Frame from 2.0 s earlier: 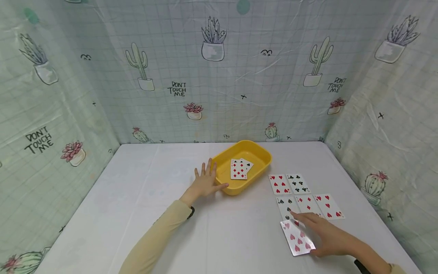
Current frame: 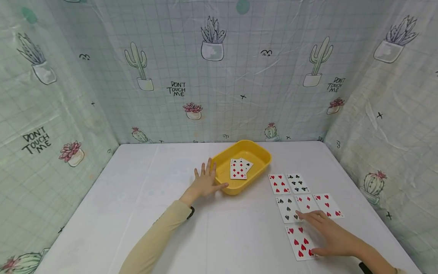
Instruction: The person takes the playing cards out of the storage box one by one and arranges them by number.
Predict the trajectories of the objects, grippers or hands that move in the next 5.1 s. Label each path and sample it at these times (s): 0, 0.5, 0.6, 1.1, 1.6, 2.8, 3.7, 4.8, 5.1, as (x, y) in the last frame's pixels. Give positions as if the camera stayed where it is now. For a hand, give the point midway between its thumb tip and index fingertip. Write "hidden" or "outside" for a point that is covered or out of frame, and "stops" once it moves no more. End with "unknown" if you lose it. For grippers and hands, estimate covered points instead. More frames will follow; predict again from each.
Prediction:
right hand: (301, 232) (294, 191) (291, 184) (264, 164) (249, 158) (238, 168) stops

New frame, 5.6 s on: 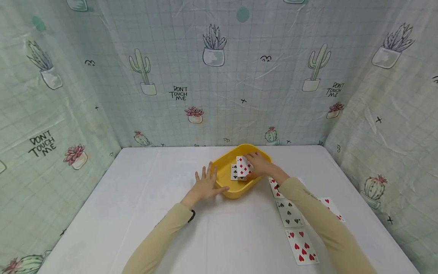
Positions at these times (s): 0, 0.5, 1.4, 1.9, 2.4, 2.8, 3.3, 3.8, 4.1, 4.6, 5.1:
seven of diamonds playing card: (244, 166) (253, 167) (280, 184) (307, 206) (320, 231) (324, 239) (324, 245) stops
right hand: (243, 166) (252, 167) (279, 184) (306, 206) (318, 231) (321, 239) (321, 245) (322, 243) (320, 245) (304, 208) (275, 180)

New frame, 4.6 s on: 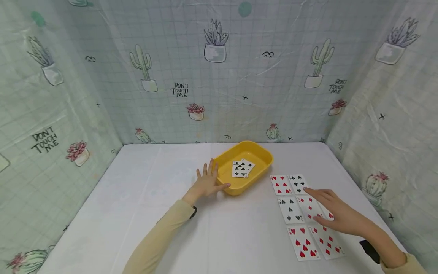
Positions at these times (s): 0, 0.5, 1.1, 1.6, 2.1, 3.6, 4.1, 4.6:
right hand: (307, 205) (277, 177) (258, 161) (246, 161) (238, 167) stops

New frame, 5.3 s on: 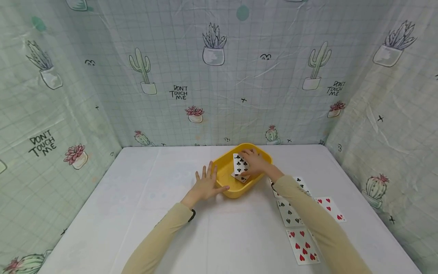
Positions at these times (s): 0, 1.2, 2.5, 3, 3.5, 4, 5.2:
seven of clubs playing card: (242, 164) (265, 167) (319, 217) (333, 234) (342, 244) (348, 244) (350, 242)
right hand: (238, 163) (261, 168) (315, 217) (328, 235) (336, 246) (344, 246) (344, 244)

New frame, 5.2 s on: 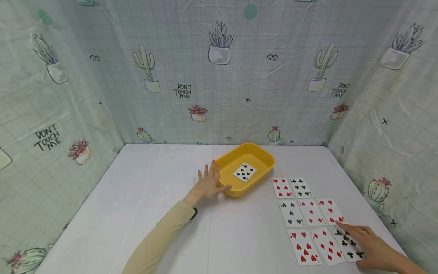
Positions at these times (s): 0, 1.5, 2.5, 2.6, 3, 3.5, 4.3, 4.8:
right hand: (345, 246) (285, 174) (258, 163) (255, 163) (249, 165) (244, 169) stops

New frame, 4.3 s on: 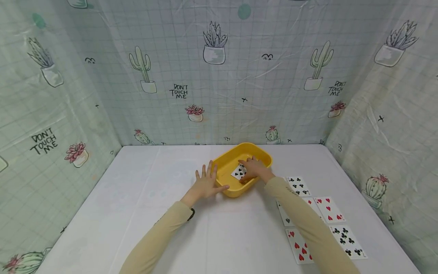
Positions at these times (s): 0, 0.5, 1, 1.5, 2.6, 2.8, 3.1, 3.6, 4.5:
seven of spades playing card: (241, 171) (241, 170) (244, 165) (248, 160) (279, 173) (287, 180) (301, 187) (332, 204) (373, 234)
right hand: (238, 171) (238, 169) (240, 165) (244, 160) (275, 173) (284, 178) (299, 187) (330, 203) (372, 230)

